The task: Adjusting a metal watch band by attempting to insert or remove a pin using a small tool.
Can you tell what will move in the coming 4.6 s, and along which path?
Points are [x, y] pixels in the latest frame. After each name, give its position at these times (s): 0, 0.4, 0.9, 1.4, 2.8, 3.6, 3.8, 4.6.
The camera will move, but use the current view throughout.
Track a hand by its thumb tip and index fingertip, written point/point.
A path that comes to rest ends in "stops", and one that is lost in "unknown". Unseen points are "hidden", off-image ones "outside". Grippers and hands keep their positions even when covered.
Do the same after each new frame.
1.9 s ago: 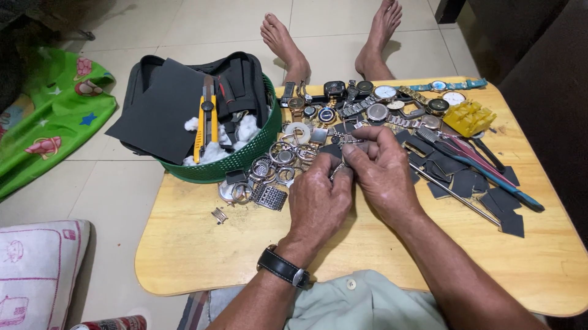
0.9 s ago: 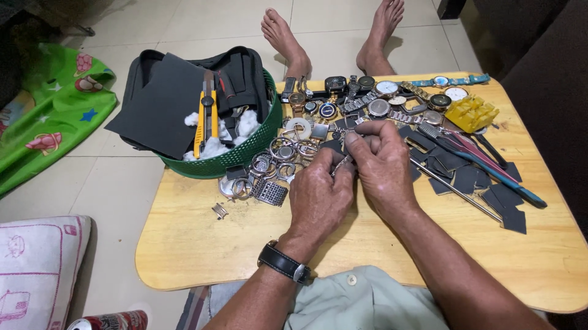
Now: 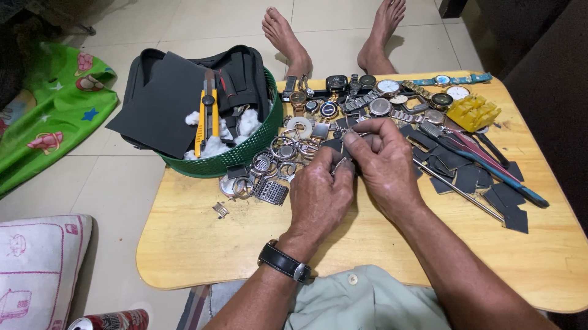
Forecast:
left hand: [344, 165]/[348, 166] [338, 163]/[344, 162] [335, 146]/[346, 163] [333, 146]/[342, 161] [345, 167]/[351, 164] stops

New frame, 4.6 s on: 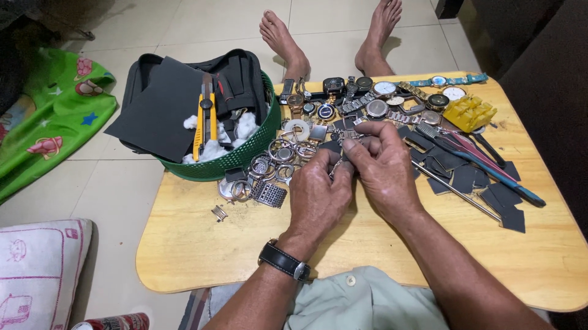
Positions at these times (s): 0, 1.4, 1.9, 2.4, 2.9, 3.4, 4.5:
silver metal link watch band: [339, 164] [345, 161] [347, 156] [349, 156] [345, 160] [342, 163] [345, 153]
left hand: [342, 165]/[347, 164] [342, 167]/[348, 160] [345, 162]/[351, 169] [349, 162]/[351, 167] [347, 165]/[348, 171] [344, 163]/[347, 165] [343, 153]/[345, 157]
right hand: [345, 140]/[356, 127] [358, 134]/[363, 124] [345, 141]/[355, 127] [350, 137]/[354, 128] [340, 142]/[350, 130] [347, 141]/[349, 130] [355, 136]/[364, 122]

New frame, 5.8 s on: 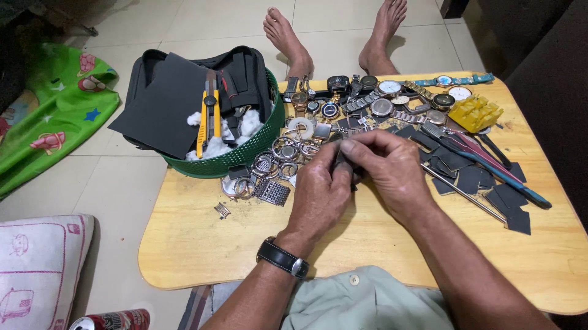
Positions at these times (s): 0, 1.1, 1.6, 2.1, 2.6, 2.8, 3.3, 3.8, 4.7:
silver metal link watch band: [342, 156] [346, 160] [348, 153] [354, 158] [351, 158] [351, 153] [356, 152] [352, 160] [348, 151]
left hand: [342, 160]/[350, 140] [357, 165]/[351, 153] [342, 154]/[346, 152] [349, 159]/[360, 154] [353, 163]/[360, 153] [352, 160]/[359, 151] [349, 157]/[359, 159] [354, 164]/[361, 158] [337, 145]/[351, 157]
right hand: [339, 145]/[344, 142] [348, 139]/[356, 129] [349, 143]/[361, 122] [356, 135]/[362, 128] [354, 137]/[364, 126] [355, 138]/[358, 127] [368, 129]/[373, 122] [361, 133]/[376, 121] [355, 135]/[360, 123]

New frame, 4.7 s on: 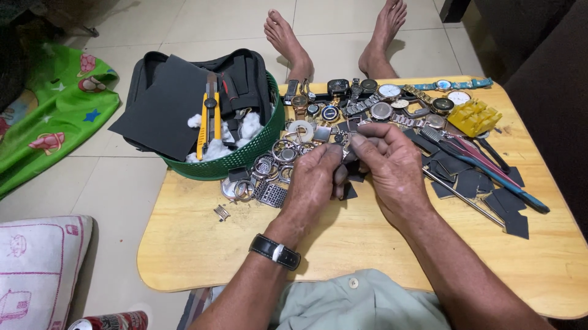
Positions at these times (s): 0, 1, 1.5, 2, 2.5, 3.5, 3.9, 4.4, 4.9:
silver metal link watch band: [348, 154] [355, 154] [348, 170] [346, 166] [346, 168] [350, 171] [352, 167] stops
left hand: [337, 147]/[352, 160] [348, 149]/[359, 166] [358, 172]/[361, 172] [352, 171]/[358, 170] [346, 174]/[354, 172] [350, 178]/[355, 178] [349, 173]/[356, 174] stops
right hand: [356, 138]/[361, 126] [367, 131]/[373, 121] [359, 135]/[360, 124] [349, 142]/[347, 133] [346, 152]/[352, 140] [355, 152]/[358, 143] [359, 149]/[365, 143] [357, 148]/[368, 139] [347, 153]/[360, 142]

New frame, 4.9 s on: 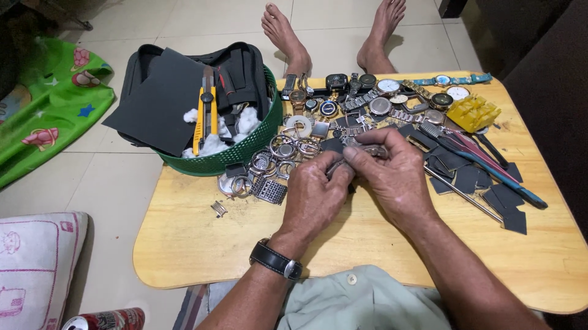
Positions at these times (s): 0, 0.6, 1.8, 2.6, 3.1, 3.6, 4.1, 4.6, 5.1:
right hand: [345, 149]/[358, 138] [352, 144]/[366, 137] [360, 139]/[369, 134] [349, 147]/[360, 138] [349, 147]/[355, 141] [354, 147]/[359, 141] [348, 145]/[352, 142] stops

